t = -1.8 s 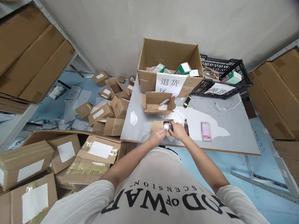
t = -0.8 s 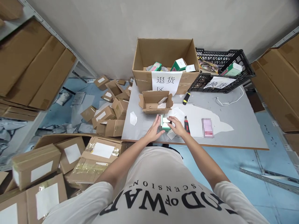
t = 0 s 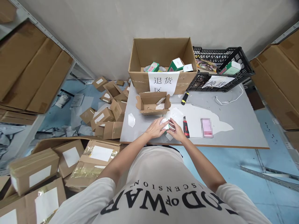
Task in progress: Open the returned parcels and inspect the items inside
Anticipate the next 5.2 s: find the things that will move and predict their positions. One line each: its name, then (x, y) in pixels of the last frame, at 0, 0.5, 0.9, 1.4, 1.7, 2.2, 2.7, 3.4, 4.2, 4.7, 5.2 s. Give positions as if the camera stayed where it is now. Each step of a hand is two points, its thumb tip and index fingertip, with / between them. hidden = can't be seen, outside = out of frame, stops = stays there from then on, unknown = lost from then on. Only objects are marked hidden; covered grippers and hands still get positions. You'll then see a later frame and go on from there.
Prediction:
green and white product box: (165, 124) (166, 125) (166, 126) (163, 126) (165, 125) (190, 86) (176, 77) (165, 69) (165, 67) stops
left hand: (166, 130)/(169, 122) (167, 130)/(169, 122) (167, 132)/(169, 118) (162, 132)/(161, 119) (160, 132)/(159, 119) (157, 121)/(152, 109) (156, 124)/(152, 112) (156, 127)/(152, 115) (152, 121)/(151, 112) (142, 122)/(134, 114) (146, 119)/(145, 113)
right hand: (167, 132)/(170, 118) (168, 131)/(170, 119) (168, 133)/(168, 122) (167, 132)/(164, 125) (168, 130)/(165, 124) (198, 84)/(203, 74) unknown

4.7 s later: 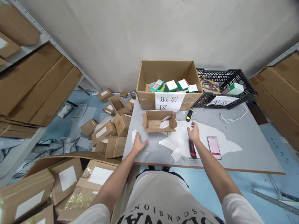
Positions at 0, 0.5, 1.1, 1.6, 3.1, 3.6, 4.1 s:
open cardboard shipping box: (159, 121) (159, 122) (133, 124) (99, 126) hidden hidden hidden
left hand: (147, 140)/(139, 131) (151, 137)/(150, 129) (132, 139)/(129, 134) (102, 140)/(96, 135) outside unknown
right hand: (188, 127)/(191, 121) (171, 136)/(170, 130) (149, 136)/(148, 128) (114, 128)/(119, 115) outside outside outside

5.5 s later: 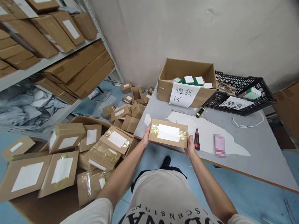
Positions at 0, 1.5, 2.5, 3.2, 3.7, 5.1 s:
taped cardboard parcel with white labels: (169, 134) (176, 125) (175, 125) (175, 125) (176, 124) (173, 127)
left hand: (146, 127)/(154, 124) (162, 130)/(163, 126) (164, 123)/(164, 118) (159, 129)/(158, 124) (163, 129)/(163, 124) (158, 123)/(158, 121)
right hand: (192, 134)/(183, 129) (184, 139)/(187, 132) (187, 129)/(187, 128) (190, 138)/(192, 133) (185, 137)/(186, 133) (192, 134)/(191, 132)

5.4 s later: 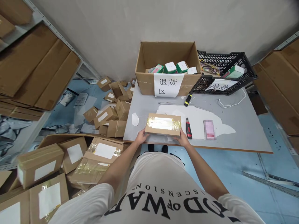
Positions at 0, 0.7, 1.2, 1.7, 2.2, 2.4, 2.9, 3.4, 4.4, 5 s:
red and black utility knife: (189, 129) (189, 129) (189, 129) (189, 129) (189, 129) (189, 129) (189, 129) (189, 129) (190, 126) (158, 119)
left hand: (151, 134)/(150, 129) (152, 124)/(150, 117) (153, 124)/(152, 119) (150, 124)/(152, 123) (154, 130)/(153, 124) (153, 127)/(152, 125) (152, 120)/(152, 116) (154, 123)/(150, 115) (160, 133)/(162, 126) (160, 135)/(162, 126)
right hand: (174, 138)/(177, 126) (180, 124)/(179, 120) (180, 123)/(177, 125) (182, 128)/(181, 124) (176, 135)/(177, 126) (177, 132)/(177, 127) (183, 121)/(183, 120) (180, 122)/(180, 121) (186, 132)/(189, 128) (169, 122)/(164, 116)

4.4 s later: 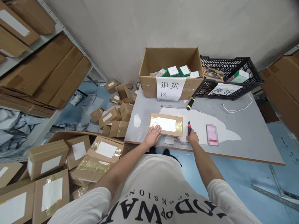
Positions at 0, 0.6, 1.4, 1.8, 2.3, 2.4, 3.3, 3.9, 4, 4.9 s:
red and black utility knife: (189, 129) (143, 118) (132, 116) (140, 117) (162, 120) (171, 121) (201, 126) (197, 131) (197, 131) (194, 127)
left hand: (160, 135)/(162, 128) (159, 137)/(162, 128) (159, 137)/(161, 127) (158, 137)/(162, 127) (158, 138)/(162, 128) (158, 138)/(162, 128) (159, 139)/(162, 128) (164, 136)/(163, 116) stops
right hand: (187, 136)/(190, 132) (169, 125)/(164, 118) (164, 122)/(156, 120) (168, 123)/(159, 120) (183, 124)/(174, 123) (190, 126)/(180, 124) (207, 135)/(203, 126) (192, 137)/(192, 130) stops

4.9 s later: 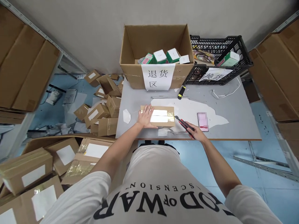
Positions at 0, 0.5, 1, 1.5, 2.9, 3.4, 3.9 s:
red and black utility knife: (185, 126) (186, 134) (189, 126) (178, 117) (159, 91) (175, 117) (172, 119)
left hand: (157, 127)/(154, 108) (158, 127)/(153, 107) (156, 121)/(151, 105) (136, 109)/(145, 112) (137, 124)/(147, 127) (139, 107)/(150, 109) (142, 110)/(153, 111)
right hand: (187, 128)/(185, 122) (188, 136)/(185, 128) (189, 129)/(189, 124) (178, 116)/(178, 116) (160, 93)/(161, 93) (175, 117)/(174, 115) (172, 119)/(171, 117)

